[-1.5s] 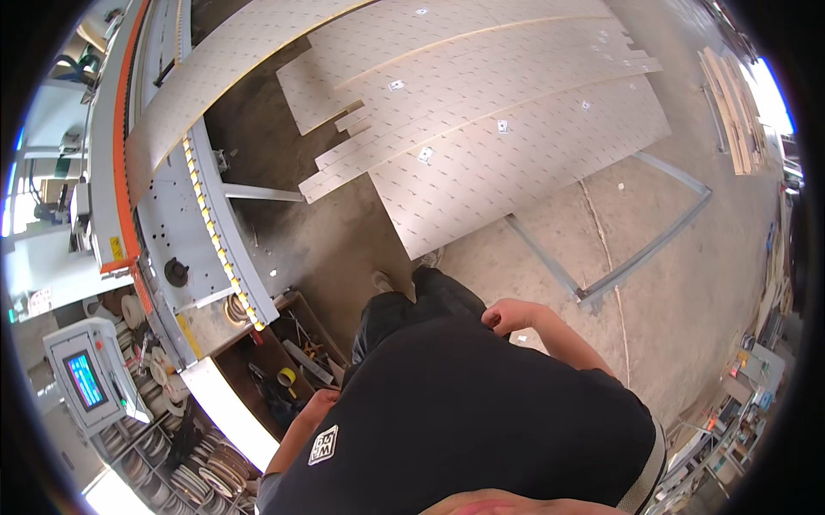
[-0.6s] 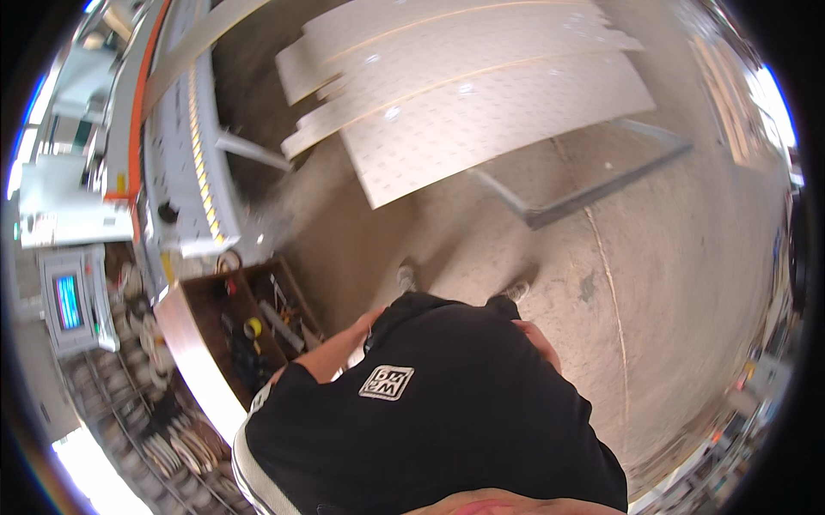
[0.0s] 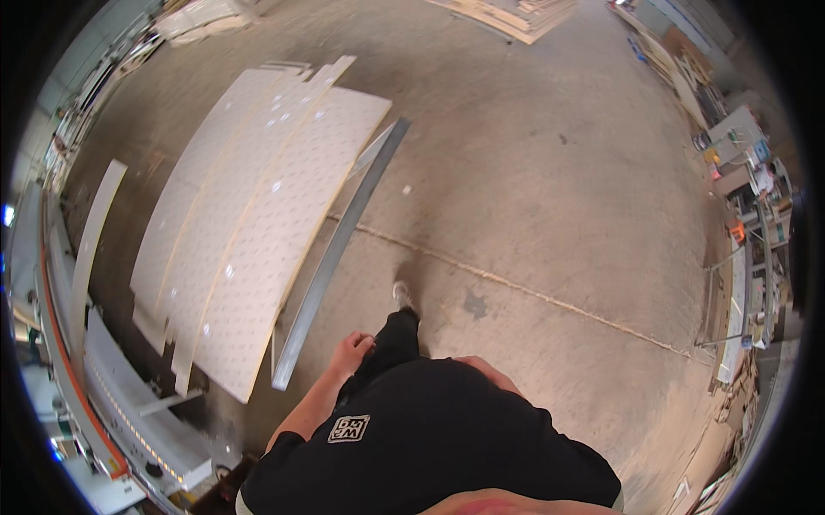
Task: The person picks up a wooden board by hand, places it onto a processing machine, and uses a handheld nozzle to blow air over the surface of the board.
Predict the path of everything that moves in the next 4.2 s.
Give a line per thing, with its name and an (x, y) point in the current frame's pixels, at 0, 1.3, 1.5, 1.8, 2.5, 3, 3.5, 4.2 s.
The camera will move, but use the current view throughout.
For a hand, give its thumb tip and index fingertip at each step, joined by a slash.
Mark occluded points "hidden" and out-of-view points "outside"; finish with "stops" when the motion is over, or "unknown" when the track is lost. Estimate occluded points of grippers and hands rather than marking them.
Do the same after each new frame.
long narrow laminated strips, pair: (245, 206) (245, 206) (245, 206) (245, 206) (293, 123) (288, 132) (298, 141) (300, 140)
left hand: (370, 340)/(372, 342) (423, 85)/(422, 90) (396, 81)/(397, 85) (376, 78)/(377, 83) (334, 95)/(322, 98) (327, 110)/(322, 110) (340, 106)/(331, 106) (328, 125)/(319, 124)
right hand: (449, 363)/(441, 368) (450, 61)/(452, 64) (421, 55)/(423, 58) (372, 56)/(371, 56) (359, 72)/(350, 71) (361, 70)/(352, 69) (374, 71)/(363, 72) (367, 78)/(358, 79)

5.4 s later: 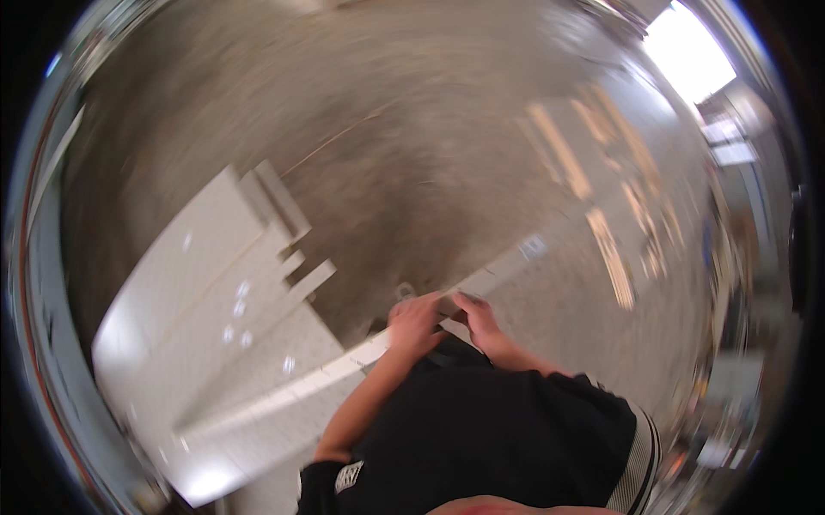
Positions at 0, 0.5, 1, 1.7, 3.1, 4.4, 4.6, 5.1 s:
long narrow laminated strips, pair: (384, 342) (468, 321) (564, 274) (623, 219) (696, 211) hidden hidden hidden
long laminated strip with label: (214, 368) (214, 368) (214, 368) (214, 368) (214, 368) (214, 368) (214, 368) (232, 365)
left hand: (445, 332)/(438, 296) (308, 401)/(299, 377) (458, 346)/(452, 329) (436, 358)/(417, 341) (629, 226)/(622, 216) (407, 356)/(407, 358) (398, 353)/(400, 355) (397, 345)/(399, 346)
right hand: (459, 294)/(452, 296) (550, 273)/(541, 274) (565, 259)/(552, 259) (620, 202)/(615, 204) (601, 295)/(590, 294) (446, 268)/(453, 270) (369, 263)/(374, 260) (363, 287)/(346, 278)

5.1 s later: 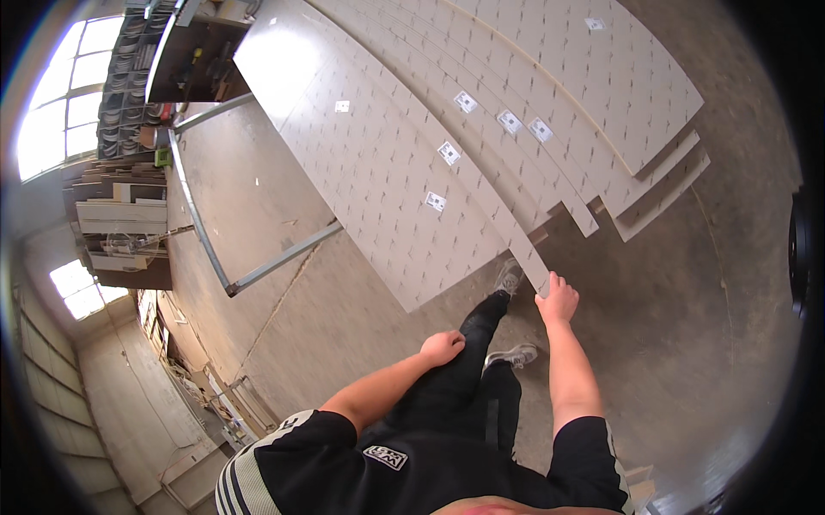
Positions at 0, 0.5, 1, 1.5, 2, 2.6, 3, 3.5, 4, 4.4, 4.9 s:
long laminated strip with label: (410, 113) (434, 138) (434, 138) (434, 138) (427, 137) (453, 198) (562, 396) (581, 454) (563, 444) (574, 514) outside
long laminated strip with label: (425, 67) (425, 67) (437, 94) (427, 127) (430, 135) (454, 196) (570, 412) (583, 466) (565, 453) outside outside
left hand: (462, 345)/(462, 342) (480, 330)/(479, 326) (479, 262)/(481, 261) (471, 174)/(469, 180) (468, 216)/(461, 205) (441, 196)/(470, 172) (504, 304)/(531, 296) (554, 453)/(585, 449) (484, 335)/(512, 323) (545, 467)/(570, 460) outside/(586, 509)
right hand: (540, 296)/(554, 274) (532, 215)/(554, 194) (529, 218)/(543, 199) (540, 307)/(556, 288) (526, 278)/(548, 251) (579, 413)/(597, 396) (607, 511)/(634, 510) (578, 471)/(583, 454) (563, 487)/(566, 475) outside/(578, 513) outside/(581, 510)

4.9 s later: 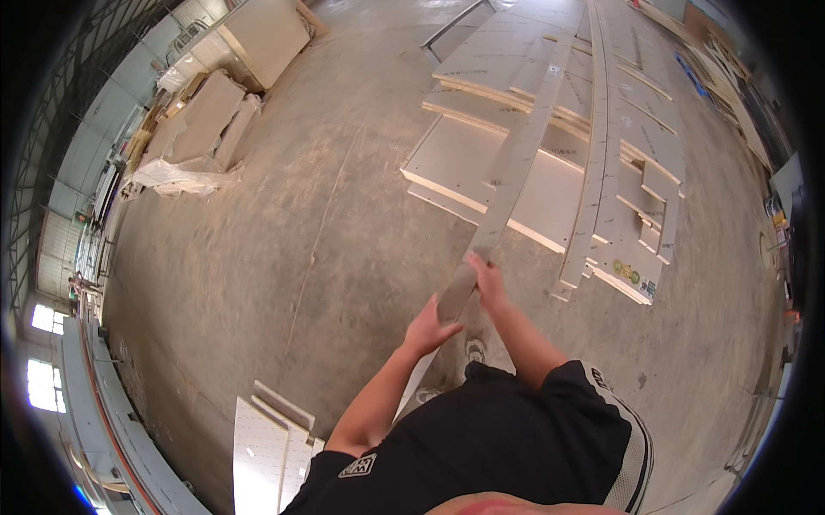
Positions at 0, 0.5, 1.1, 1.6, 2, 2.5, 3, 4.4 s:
long laminated strip with label: (496, 219) (523, 160) (526, 137) hidden hidden hidden hidden (479, 89)
long laminated strip with label: (499, 212) (525, 155) (532, 130) hidden hidden hidden hidden (483, 78)
narrow laminated strip with label: (287, 511) (287, 511) (287, 511) (287, 511) (287, 511) (287, 511) (281, 508) (377, 421)
left hand: (458, 329)/(434, 298) (442, 337)/(439, 329) (412, 355)/(403, 345) (418, 467)/(423, 465) (383, 469)/(387, 467) (383, 474)/(390, 471) (377, 474)/(382, 470) (379, 410)/(383, 401)
right hand: (472, 258)/(470, 261) (507, 195)/(500, 201) (511, 168)/(515, 173) (539, 254)/(517, 256) (395, 347)/(405, 352) (329, 428)/(336, 423) (328, 437)/(332, 433) (574, 427)/(584, 409)

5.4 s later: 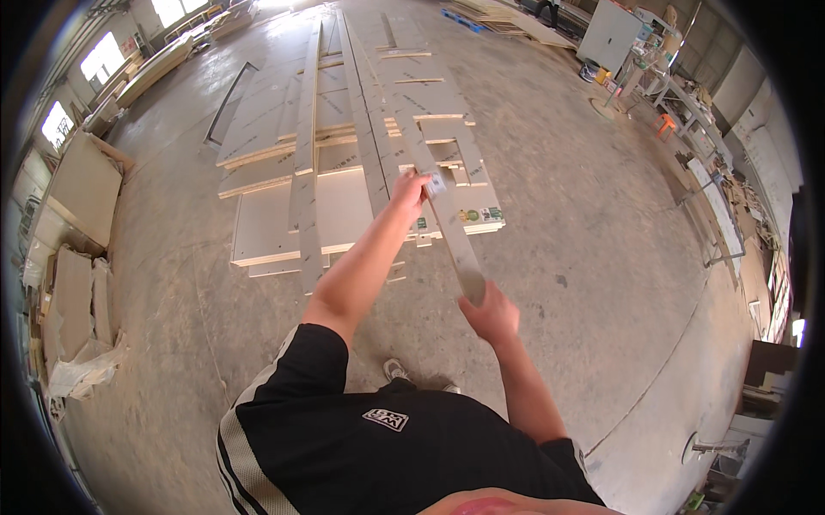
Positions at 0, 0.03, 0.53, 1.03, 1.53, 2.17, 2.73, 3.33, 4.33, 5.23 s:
narrow laminated strip with label: (407, 126) (397, 119) (389, 123) (418, 94) (439, 84) (387, 76) hidden hidden hidden hidden
left hand: (430, 179)/(431, 174) (426, 180)/(427, 176) (411, 320)/(415, 308) (429, 181)/(422, 183) (426, 176)/(417, 172) (376, 283)/(359, 273) (363, 419)/(358, 418) (303, 514)/outside outside outside
right hand: (464, 301)/(484, 293) (455, 289)/(475, 282) (430, 247)/(450, 230) (432, 246)/(444, 228) (431, 232)/(442, 220) (382, 190)/(402, 180) (308, 202)/(312, 179) (289, 513)/outside (285, 495)/(288, 488) outside

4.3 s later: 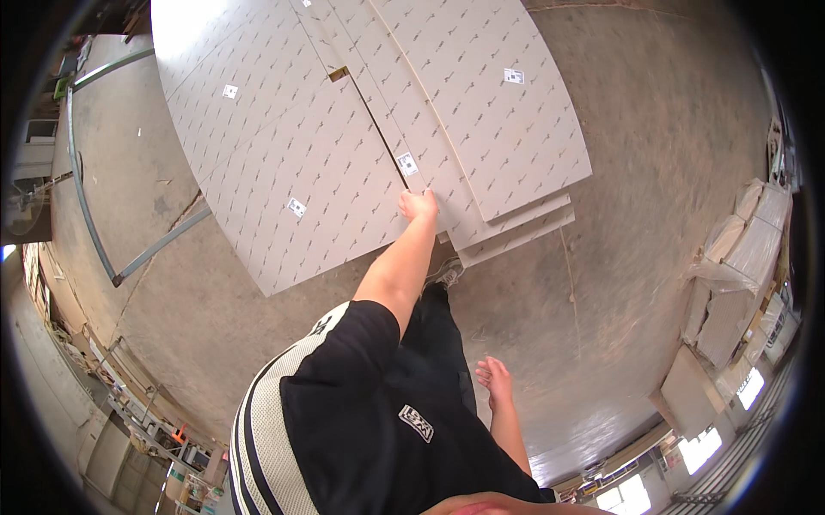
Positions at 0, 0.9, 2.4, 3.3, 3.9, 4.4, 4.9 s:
short narrow laminated strip: (393, 139) (304, 143) (262, 129) (262, 129) (262, 129) (262, 129) (286, 165)
short laminated strip with label: (313, 15) (313, 15) outside outside (242, 125) (267, 173) (279, 176)
left hand: (427, 190)/(408, 192) (336, 245)/(326, 241) outside (252, 10)/(252, 10) (308, 221)/(303, 203) (332, 241)/(310, 231) (329, 234)/(309, 237)
right hand: (490, 360)/(485, 358) (469, 297)/(466, 297) (420, 73)/(447, 53) (419, 72)/(443, 51) (424, 68)/(446, 48) (419, 133)/(434, 137) (446, 235)/(443, 238)

